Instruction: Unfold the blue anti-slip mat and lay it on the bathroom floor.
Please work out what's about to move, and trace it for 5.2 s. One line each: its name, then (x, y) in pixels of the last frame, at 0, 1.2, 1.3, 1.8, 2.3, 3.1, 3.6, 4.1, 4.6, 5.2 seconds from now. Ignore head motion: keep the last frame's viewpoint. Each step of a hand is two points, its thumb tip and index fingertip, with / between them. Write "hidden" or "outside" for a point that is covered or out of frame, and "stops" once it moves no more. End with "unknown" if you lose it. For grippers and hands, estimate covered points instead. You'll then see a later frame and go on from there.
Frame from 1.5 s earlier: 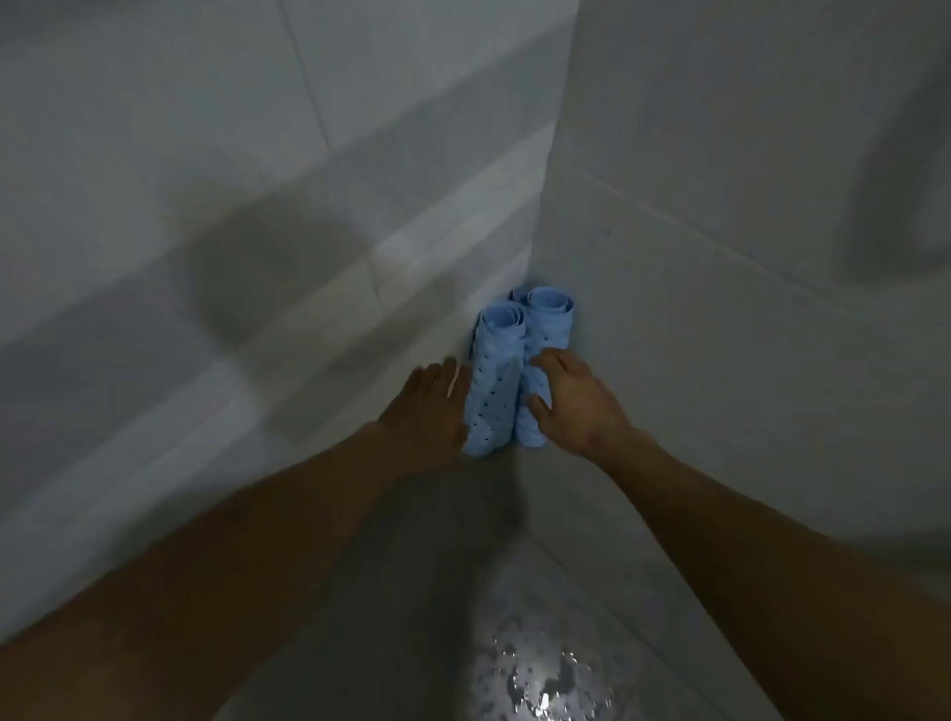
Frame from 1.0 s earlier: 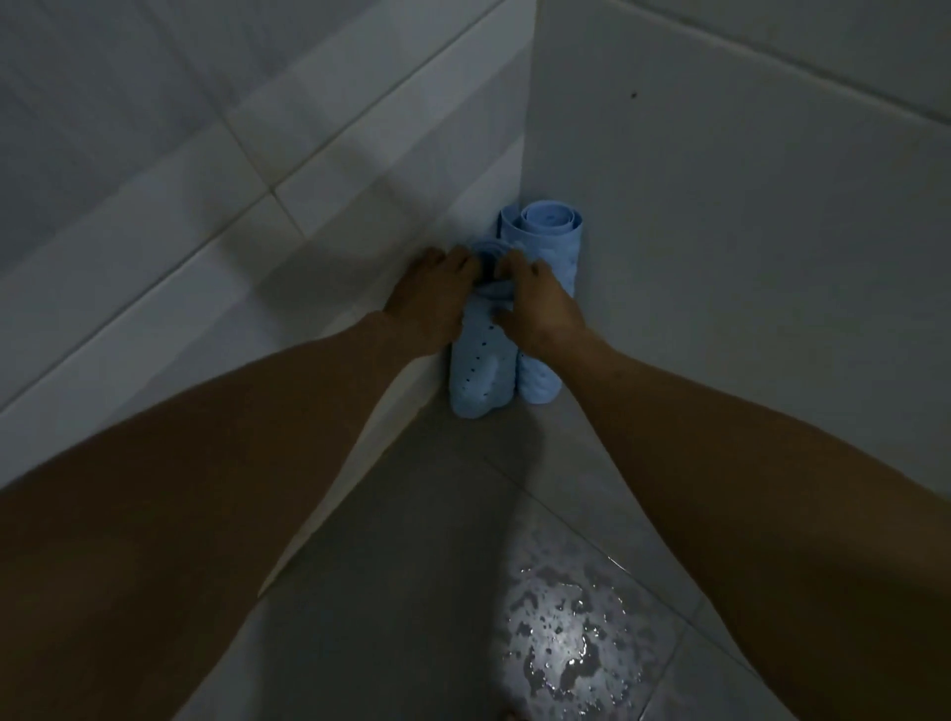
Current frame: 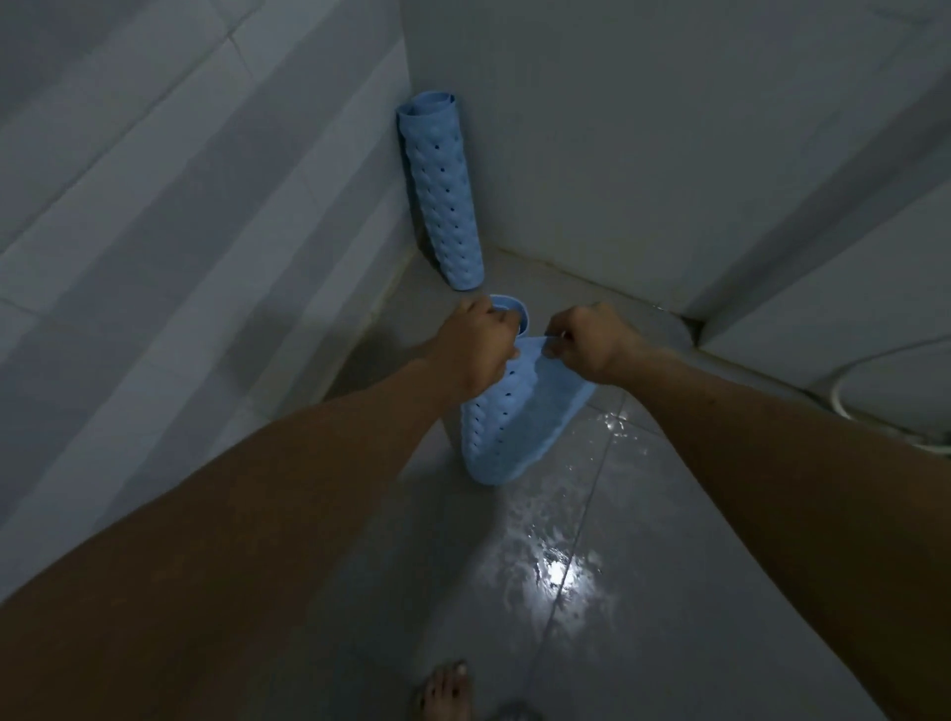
blue anti-slip mat: (517, 404) (663, 434) (671, 440) (671, 437) (646, 442) (617, 504) (593, 494) (595, 490) (604, 468) (610, 465)
left hand: (495, 362)/(491, 349) (581, 375)/(610, 316) (579, 365)/(610, 316) (569, 344)/(597, 295) (579, 336)/(559, 320) (577, 401)/(574, 364) (565, 429)/(554, 393) (555, 444)/(546, 409) (563, 424)/(554, 392) (565, 423)/(557, 389)
right hand: (550, 344)/(548, 339) (829, 402)/(843, 374) (853, 423)/(868, 395) (857, 440)/(878, 422) (925, 450)/outside (814, 475)/(814, 463) (673, 477)/(695, 457) (639, 499)/(666, 481) (648, 479)/(673, 460) (642, 453)/(660, 430)

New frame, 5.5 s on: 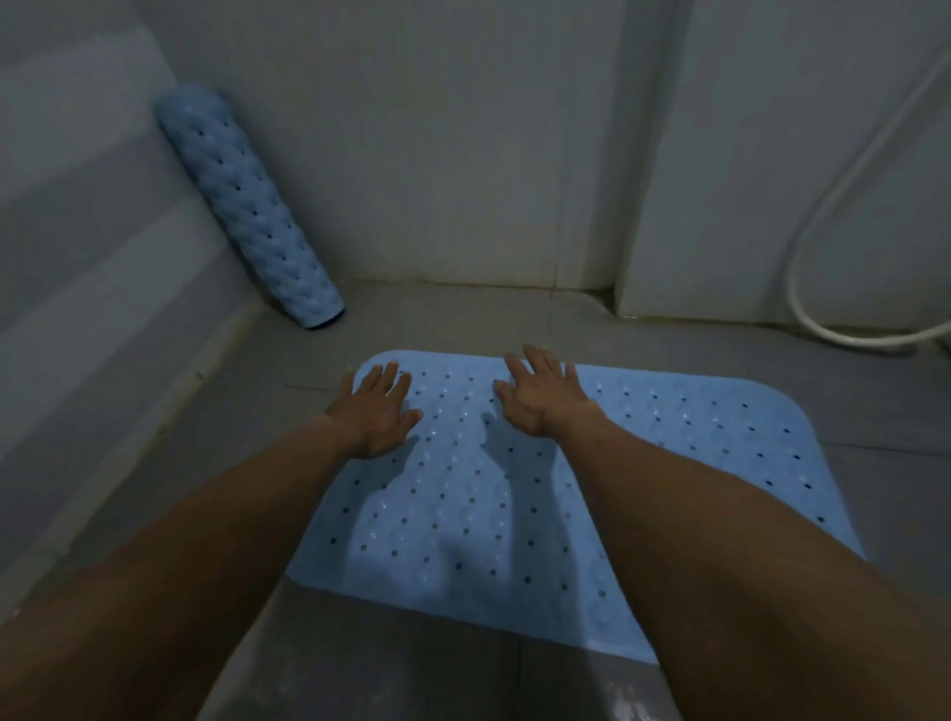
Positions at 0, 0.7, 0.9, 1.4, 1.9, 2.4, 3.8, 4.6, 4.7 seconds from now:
left hand: (420, 409)/(406, 369) (439, 400)/(435, 370) (439, 401)/(437, 373) (440, 401)/(433, 374) (440, 402)/(434, 372) (440, 401)/(435, 372) (642, 440)/(624, 400) (642, 444)/(621, 410) (648, 438)/(623, 409)
right hand: (501, 381)/(511, 352) (460, 400)/(486, 368) (460, 398)/(486, 369) (463, 402)/(489, 372) (463, 403)/(488, 370) (464, 401)/(488, 372) (703, 438)/(729, 410) stops

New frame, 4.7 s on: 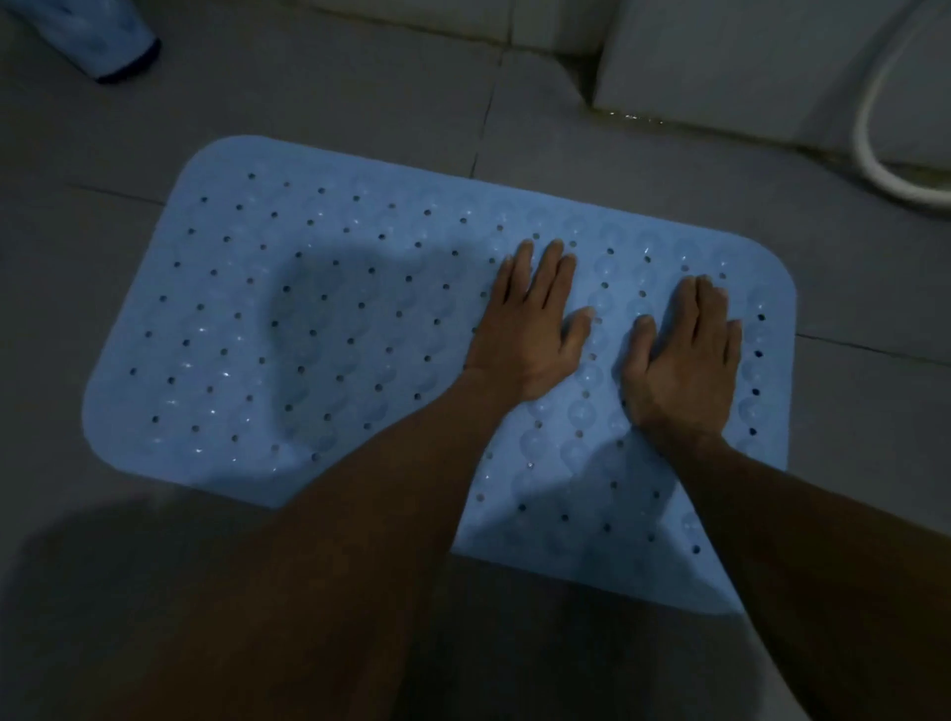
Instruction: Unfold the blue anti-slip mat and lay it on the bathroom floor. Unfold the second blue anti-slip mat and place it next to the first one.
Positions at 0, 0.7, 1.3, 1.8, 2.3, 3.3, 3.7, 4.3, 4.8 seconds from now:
blue anti-slip mat: (97, 33) (97, 33) (97, 33) (97, 33) (97, 33) (97, 33) (97, 33) outside outside
left hand: (581, 315)/(560, 267) (383, 394)/(379, 335) (387, 398)/(386, 336) stops
right hand: (646, 319)/(699, 282) (438, 397)/(485, 350) (435, 401)/(479, 347) (433, 399)/(481, 348) (433, 402)/(477, 348) outside outside outside outside

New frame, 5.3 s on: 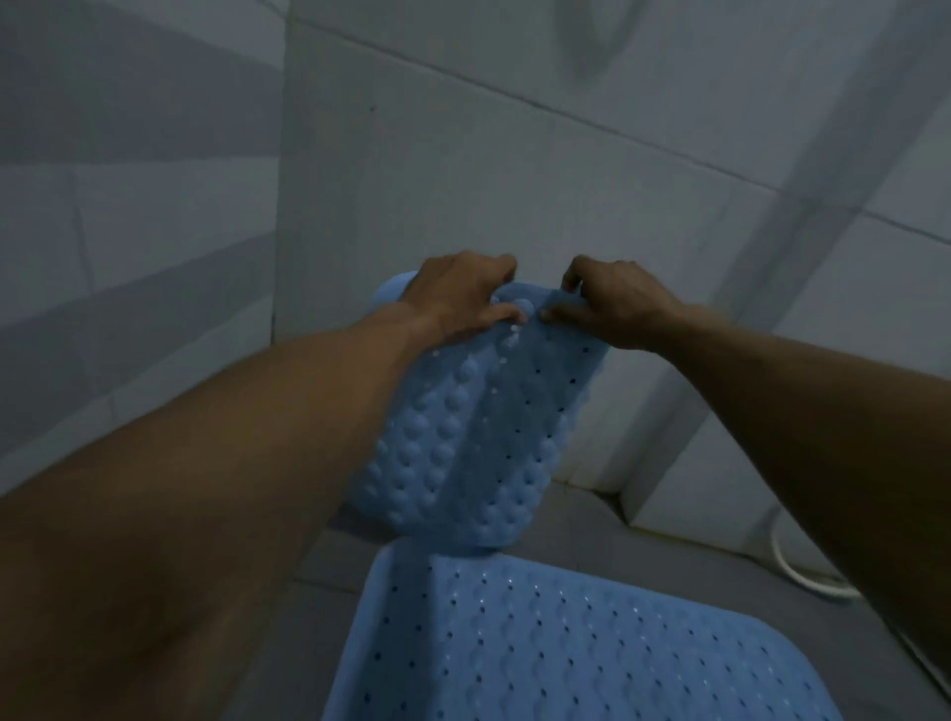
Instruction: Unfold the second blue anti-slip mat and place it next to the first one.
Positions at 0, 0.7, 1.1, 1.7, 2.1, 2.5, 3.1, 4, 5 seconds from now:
blue anti-slip mat: (475, 416) (510, 455) (469, 507) (648, 671) outside outside outside outside outside
left hand: (528, 310)/(500, 286) (577, 354)/(539, 315) (560, 402)/(489, 341) (592, 528)/(455, 461) (575, 597)/(433, 533) outside/(474, 718) outside/(433, 692) outside outside
right hand: (539, 310)/(569, 293) (712, 488)/(696, 423) (753, 528)/(731, 482) (927, 527)/outside outside outside outside outside outside

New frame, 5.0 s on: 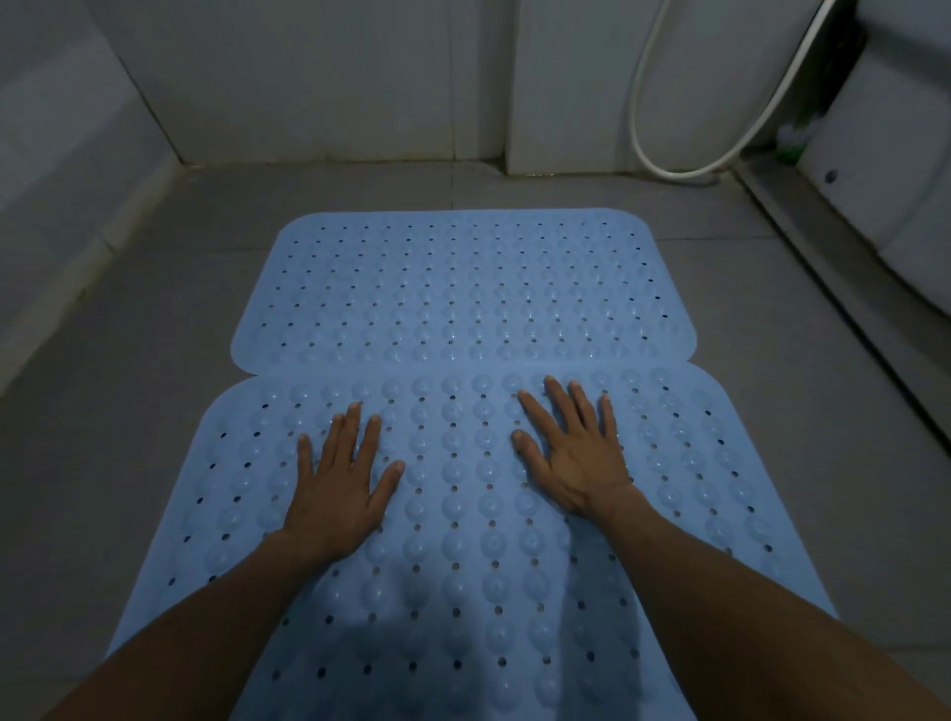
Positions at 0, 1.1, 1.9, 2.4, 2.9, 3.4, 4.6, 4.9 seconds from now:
blue anti-slip mat: (475, 535) (469, 531) (450, 527) (463, 526) stops
left hand: (398, 465)/(370, 412) (458, 420)/(437, 372) (459, 421)/(436, 373) (295, 449)/(282, 402) (294, 457)/(287, 416) (288, 461)/(292, 418) (399, 457)/(397, 412) (561, 476)/(548, 424)
right hand: (519, 431)/(527, 387) (534, 411)/(550, 371) (529, 408)/(561, 364) (412, 437)/(434, 388) (353, 451)/(390, 409) (374, 448)/(396, 410) (490, 449)/(511, 407) (613, 454)/(632, 414)

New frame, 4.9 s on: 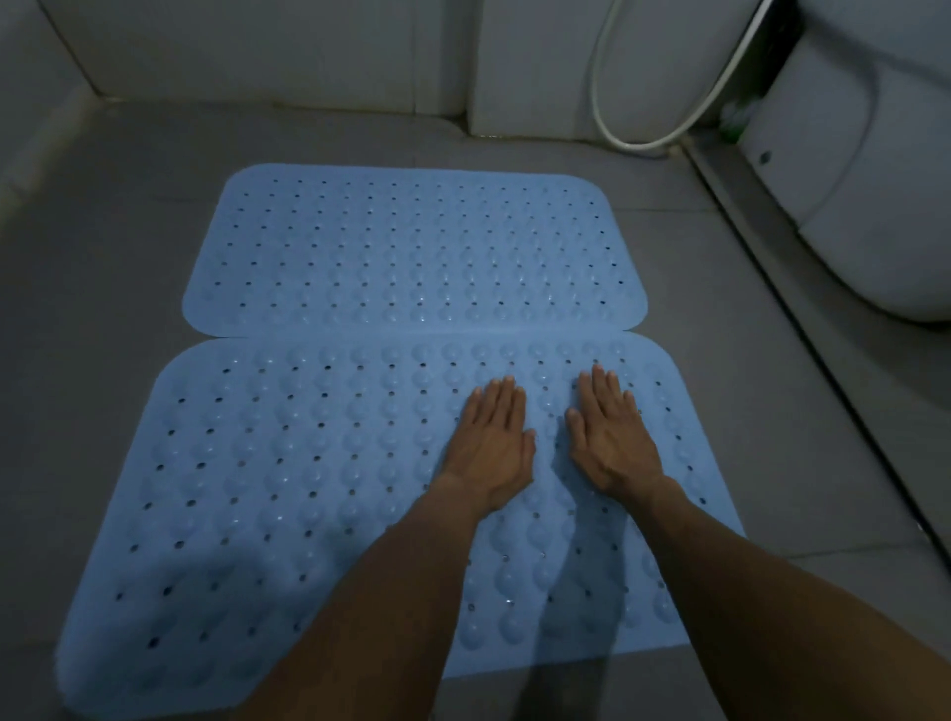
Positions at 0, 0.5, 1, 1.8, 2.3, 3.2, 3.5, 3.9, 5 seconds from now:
left hand: (530, 428)/(516, 383) (546, 420)/(530, 380) (544, 413)/(509, 374) (545, 421)/(508, 377) (449, 478)/(420, 440) (406, 514)/(383, 467) (402, 513)/(379, 462) (405, 516)/(381, 465) (507, 152)/(328, 20)
right hand: (574, 408)/(590, 373) (594, 409)/(607, 372) (593, 408)/(610, 372) (588, 413)/(606, 373) (548, 432)/(566, 389) (453, 510)/(463, 458) (453, 500)/(461, 452) (452, 504)/(460, 453) (852, 17)/(726, 60)

